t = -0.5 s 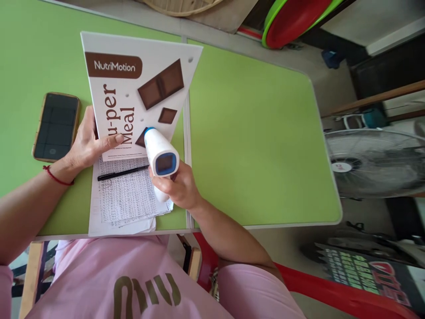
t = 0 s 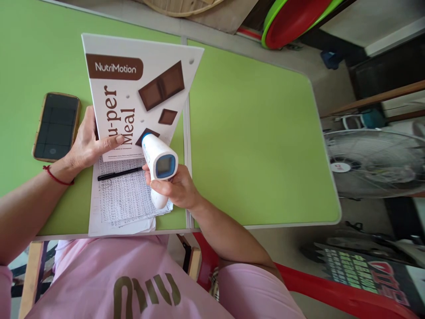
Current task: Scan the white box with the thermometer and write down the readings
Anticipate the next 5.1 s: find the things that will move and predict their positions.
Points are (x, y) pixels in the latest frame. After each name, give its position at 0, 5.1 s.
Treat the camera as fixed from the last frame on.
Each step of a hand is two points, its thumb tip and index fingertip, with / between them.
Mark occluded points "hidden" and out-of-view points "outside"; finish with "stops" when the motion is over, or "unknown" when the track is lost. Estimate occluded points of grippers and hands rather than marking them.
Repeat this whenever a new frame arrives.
white and blue infrared thermometer: (159, 164) (181, 127)
right hand: (148, 183)/(153, 182) (172, 143)/(181, 124)

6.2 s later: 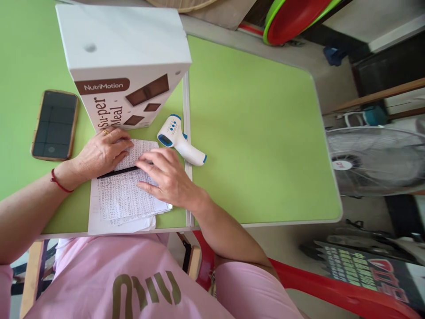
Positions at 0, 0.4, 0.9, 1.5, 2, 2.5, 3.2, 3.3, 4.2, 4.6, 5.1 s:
black pen: (124, 171) (136, 174) (184, 146) (200, 147) (197, 148) (195, 153) (190, 158) stops
left hand: (129, 151)/(132, 145) (128, 150)/(131, 145) (128, 150)/(132, 146) (131, 158)/(133, 144) (131, 158)/(134, 144) (137, 174)/(142, 155) (135, 171)/(143, 155) stops
right hand: (136, 181)/(135, 165) (149, 169)/(150, 171) (164, 153)/(167, 154) (168, 145)/(167, 143) (163, 150)/(165, 147) (161, 150)/(163, 148) (159, 154)/(161, 160) stops

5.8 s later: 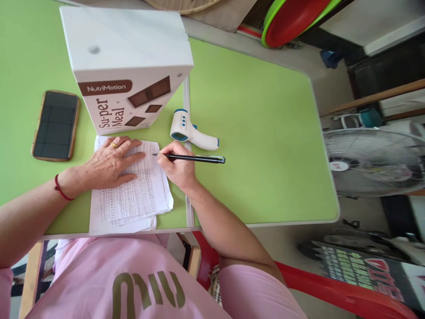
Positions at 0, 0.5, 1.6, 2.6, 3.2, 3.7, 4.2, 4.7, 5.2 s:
white NutriMotion box: (126, 71) (126, 71) (126, 71) (126, 71) (126, 71) (125, 71) (124, 70) (123, 72) (131, 84)
white and blue infrared thermometer: (189, 131) (189, 131) (189, 131) (189, 131) (189, 131) (189, 131) (189, 131) (179, 125) (179, 134)
black pen: (189, 158) (193, 156) (192, 155) (190, 156) (152, 174) (136, 173) (130, 180) stops
left hand: (136, 172)/(143, 157) (136, 172)/(144, 157) (136, 173)/(144, 156) (136, 172)/(144, 156) (125, 146)/(129, 130) unknown
right hand: (160, 154)/(163, 159) (163, 153)/(165, 158) (163, 153)/(164, 158) (162, 153)/(163, 157) (166, 153)/(158, 152) (154, 163)/(148, 161) (183, 146)/(186, 121) (183, 142)/(185, 127) (178, 144)/(182, 128)

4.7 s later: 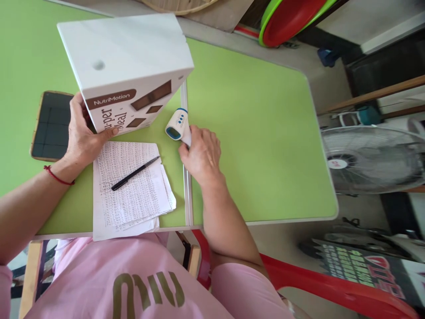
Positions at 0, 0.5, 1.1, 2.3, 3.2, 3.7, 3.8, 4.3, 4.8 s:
white NutriMotion box: (126, 76) (133, 87) (141, 100) stops
white and blue infrared thermometer: (181, 128) (181, 136) (187, 125) (166, 168) (164, 166) stops
right hand: (184, 144)/(186, 129) (180, 146)/(183, 129) (177, 140)/(184, 125) (151, 181)/(157, 177) (147, 179)/(150, 172) stops

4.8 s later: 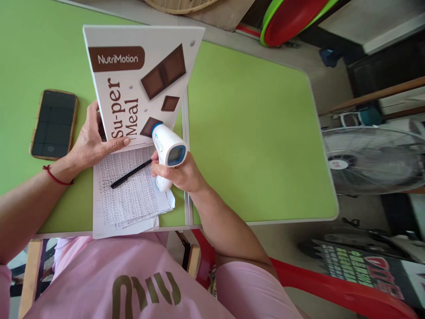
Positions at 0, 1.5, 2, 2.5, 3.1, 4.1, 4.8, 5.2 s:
white NutriMotion box: (140, 84) (136, 63) (137, 57) stops
white and blue infrared thermometer: (169, 152) (187, 123) (184, 128) (188, 128) stops
black pen: (133, 173) (133, 173) (133, 173) (135, 163) (205, 134) (191, 144) stops
left hand: (131, 143)/(113, 103) (123, 119)/(103, 87) (112, 110)/(76, 69) (133, 142)/(139, 132) (128, 146)/(135, 140) (133, 157)/(142, 150) stops
right hand: (150, 168)/(153, 161) (172, 141)/(187, 137) (179, 139)/(185, 127) (157, 153)/(147, 151) (163, 147)/(166, 146) (160, 145)/(162, 149) stops

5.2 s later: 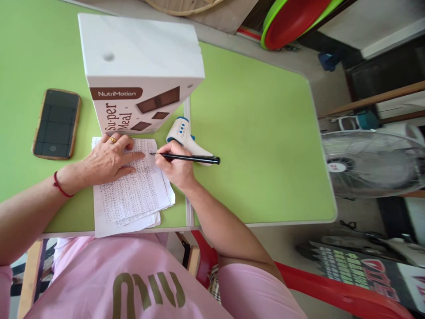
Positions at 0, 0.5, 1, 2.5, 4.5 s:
white NutriMotion box: (139, 75) (139, 75) (139, 75) (139, 75) (146, 100)
black pen: (185, 157) (186, 157) (186, 158) (188, 155) (128, 174)
left hand: (135, 166)/(143, 155) (134, 166)/(142, 155) (135, 167)/(142, 155) (135, 166)/(142, 155) (130, 149)/(111, 116)
right hand: (158, 154)/(159, 157) (158, 155)/(160, 158) (159, 155)/(161, 158) (161, 153)/(163, 156) (179, 152)/(184, 137)

